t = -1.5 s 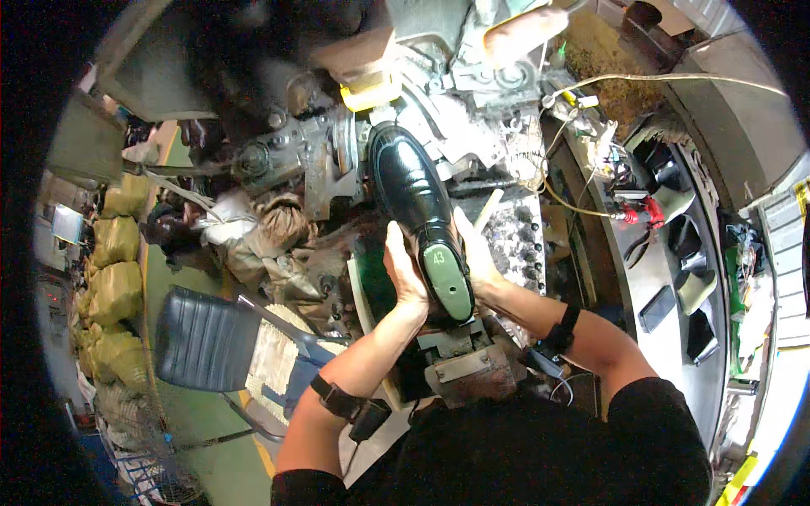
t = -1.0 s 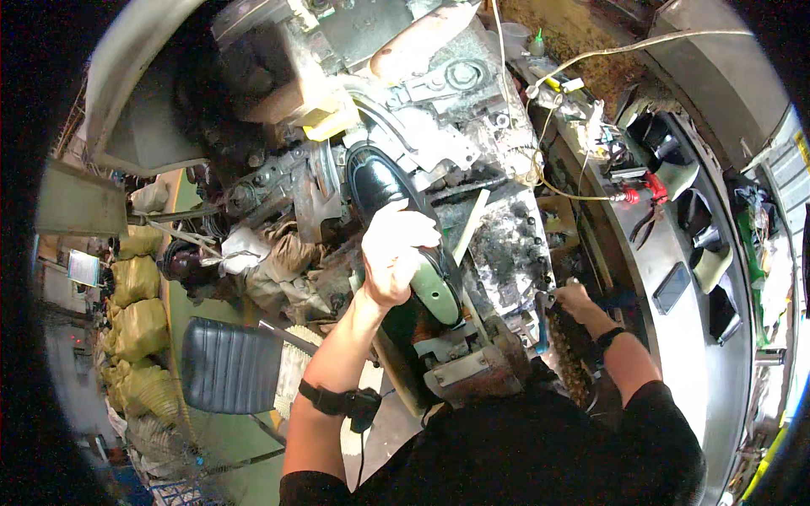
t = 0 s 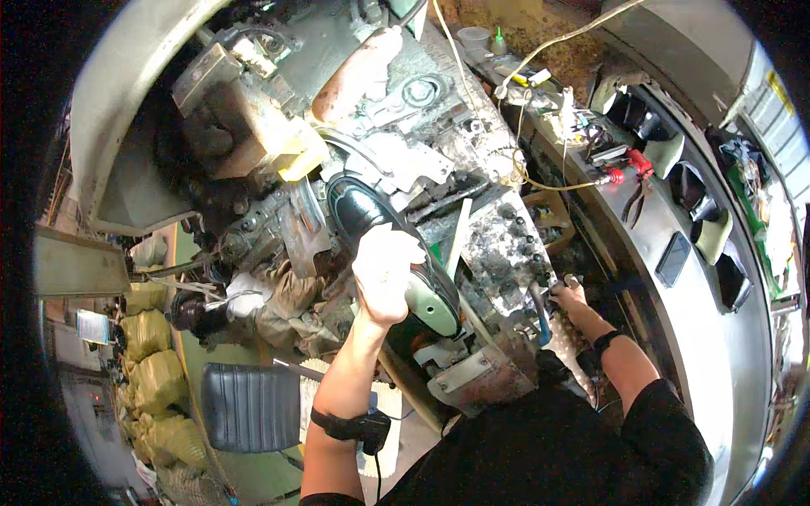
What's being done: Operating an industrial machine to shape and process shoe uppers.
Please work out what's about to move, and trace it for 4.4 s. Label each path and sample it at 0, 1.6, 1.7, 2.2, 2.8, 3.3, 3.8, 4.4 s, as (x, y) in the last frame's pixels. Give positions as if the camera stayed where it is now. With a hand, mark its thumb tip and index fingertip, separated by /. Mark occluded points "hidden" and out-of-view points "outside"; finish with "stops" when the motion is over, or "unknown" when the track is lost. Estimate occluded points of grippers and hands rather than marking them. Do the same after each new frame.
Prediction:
black leather shoe on a green last: (380, 230) (380, 245) (380, 241) (386, 236) (384, 243) (380, 239) (398, 250) (479, 366)
left hand: (406, 260)/(417, 255) (421, 258)/(365, 251) (422, 256)/(364, 251) (406, 247)/(379, 239) (431, 265)/(364, 258) (431, 262)/(383, 246) (361, 317)/(360, 302) (447, 357)/(418, 324)
right hand: (553, 286)/(561, 278) (493, 263)/(493, 256) (493, 262)/(492, 252) (491, 261)/(494, 258) (496, 262)/(500, 258) (498, 259)/(499, 244) (420, 306)/(436, 238) (552, 402)/(569, 390)

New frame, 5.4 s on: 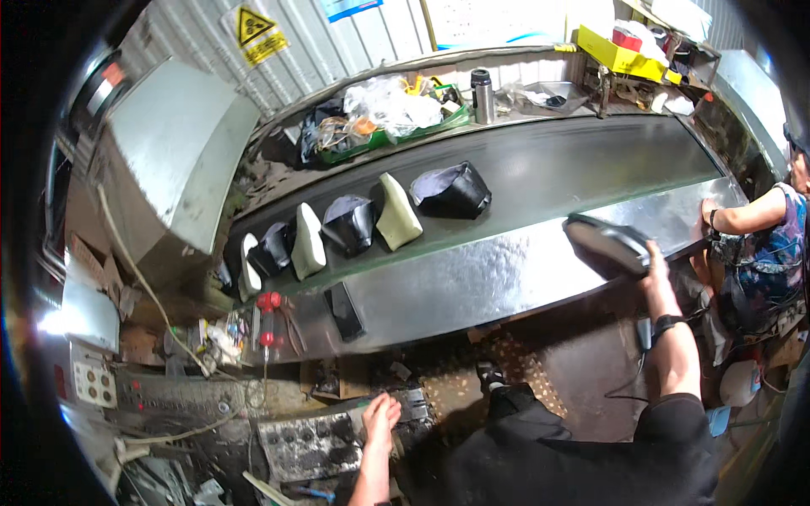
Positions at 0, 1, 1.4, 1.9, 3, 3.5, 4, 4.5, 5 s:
black leather shoe upper: (452, 190) (505, 236) (577, 296) (548, 252) (473, 281) (480, 306) (476, 312) (470, 312) (466, 307)
pale green shoe last: (396, 215) (396, 215) (408, 205) (439, 236) (489, 319) (502, 339) (502, 346) (492, 339) (490, 335)
left hand: (386, 398)/(387, 394) (383, 300)/(383, 297) (436, 229)/(393, 218) (422, 276)/(430, 235) (442, 237)/(441, 243) (450, 256)/(443, 265) (468, 263)/(447, 264) (464, 266)/(446, 265) (450, 261)/(440, 260)
right hand: (648, 240)/(646, 244) (537, 253)/(556, 241) (590, 348)/(623, 338) (592, 295)/(579, 294) (482, 341)/(534, 296) (503, 354)/(518, 310) (503, 355)/(508, 316) (490, 366)/(508, 310) (494, 354)/(509, 307)

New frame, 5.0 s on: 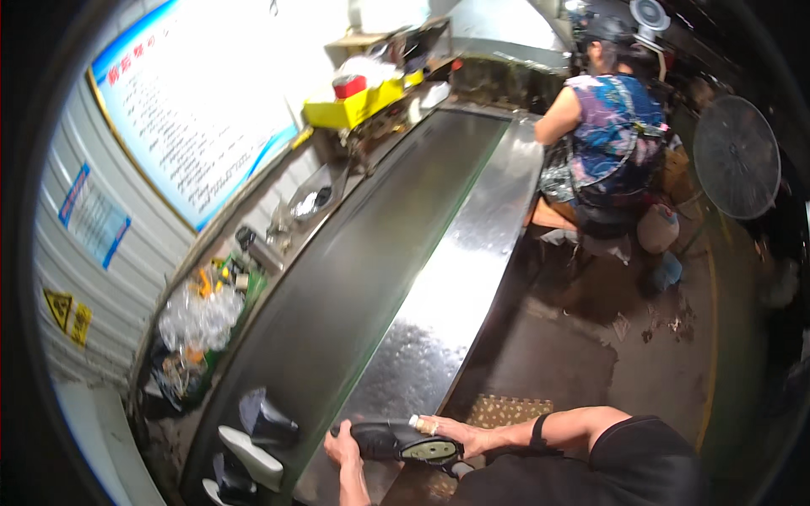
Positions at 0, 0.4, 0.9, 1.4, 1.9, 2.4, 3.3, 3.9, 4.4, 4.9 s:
black leather shoe upper: (392, 441) (367, 436) (343, 449) outside outside hidden outside outside outside outside
pale green shoe last: (429, 450) hidden hidden hidden outside outside outside outside outside outside
left hand: (346, 423)/(339, 426) (317, 411)/(315, 416) (306, 436)/(303, 443) outside unknown
right hand: (446, 464)/(419, 428) (386, 417)/(388, 389) (368, 441)/(361, 416) (369, 485)/(353, 471) outside unknown

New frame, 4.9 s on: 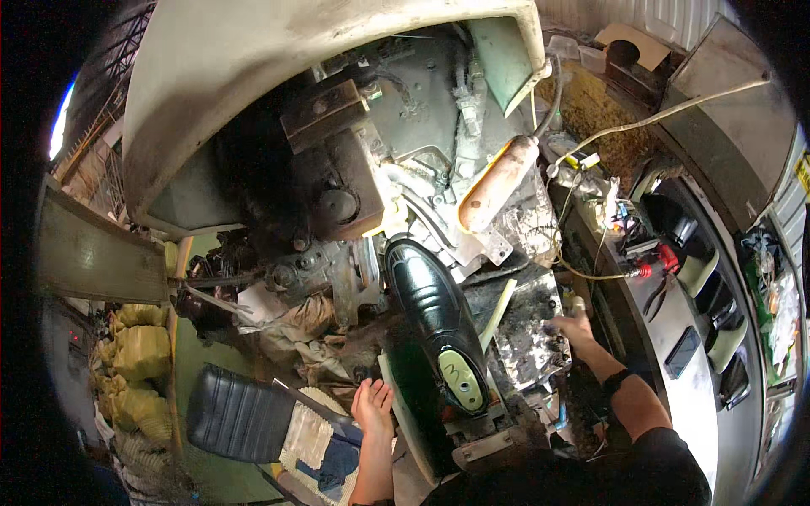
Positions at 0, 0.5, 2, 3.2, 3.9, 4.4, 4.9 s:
black leather shoe upper: (734, 382) (734, 382) (734, 382) outside (716, 497) (734, 481) hidden
pale green shoe last: (728, 340) (728, 340) (728, 340) (726, 357) (733, 431) (731, 455) (748, 453)
left hand: (362, 384)/(368, 381) (366, 426)/(366, 426) (609, 404)/(616, 384) (716, 373)/(719, 339) (701, 439)/(719, 439) (722, 465)/(721, 460) (728, 469)/(727, 470)
right hand: (552, 324)/(569, 308) (567, 359)/(573, 351) (683, 449)/(691, 443) outside outside outside unknown

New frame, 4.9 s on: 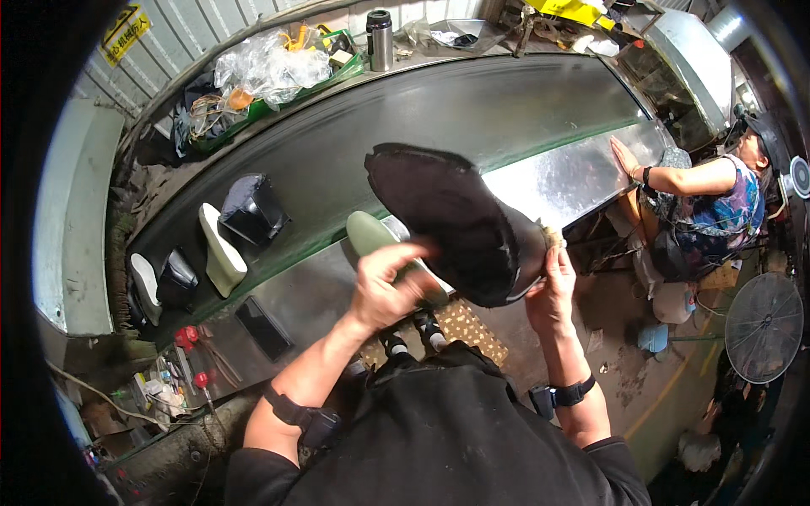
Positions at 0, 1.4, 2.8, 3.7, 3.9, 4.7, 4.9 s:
black leather shoe upper: (456, 221) (398, 285) outside outside outside outside outside
pale green shoe last: (386, 247) (443, 309) outside outside outside outside outside
left hand: (421, 262)/(427, 253) (371, 245)/(348, 253) outside outside outside outside outside
right hand: (552, 250)/(543, 228) (435, 333)/(438, 288) outside outside outside (262, 476)/(246, 452) (277, 467)/(256, 435)

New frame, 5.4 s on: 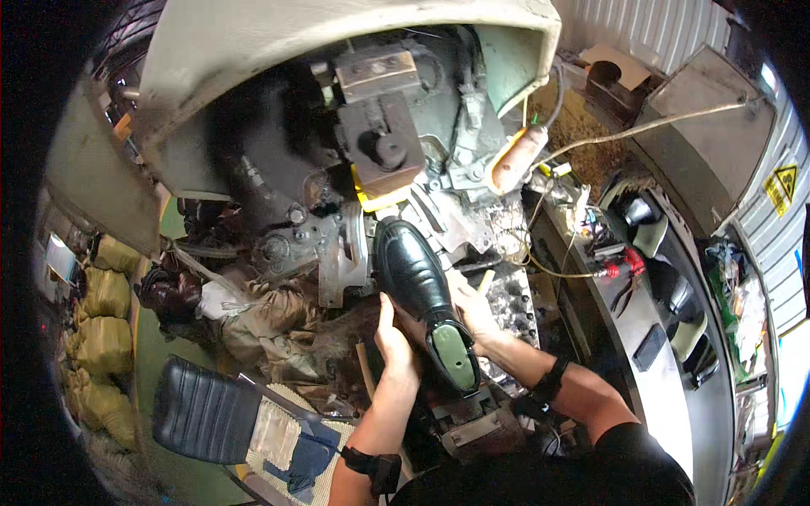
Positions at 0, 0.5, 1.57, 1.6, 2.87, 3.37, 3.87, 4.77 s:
black leather shoe upper: hidden hidden hidden hidden (678, 490) (696, 460) hidden hidden
black leather shoe upper: (700, 363) (700, 363) (700, 363) (700, 363) (700, 363) (700, 363) (700, 363) (707, 398)
left hand: (382, 291)/(406, 282) (382, 298)/(405, 289) (377, 298)/(399, 295) (382, 305)/(399, 307) (391, 385)/(412, 344) (616, 390)/(616, 390) (594, 406)/(595, 396) (700, 418)/(704, 411)
right hand: (454, 282)/(443, 277) (448, 287)/(446, 276) (452, 284)/(444, 282) (454, 286)/(444, 286) (537, 505)/(576, 476) (698, 451)/(697, 446) (690, 432)/(692, 426) (648, 501)/(643, 501)

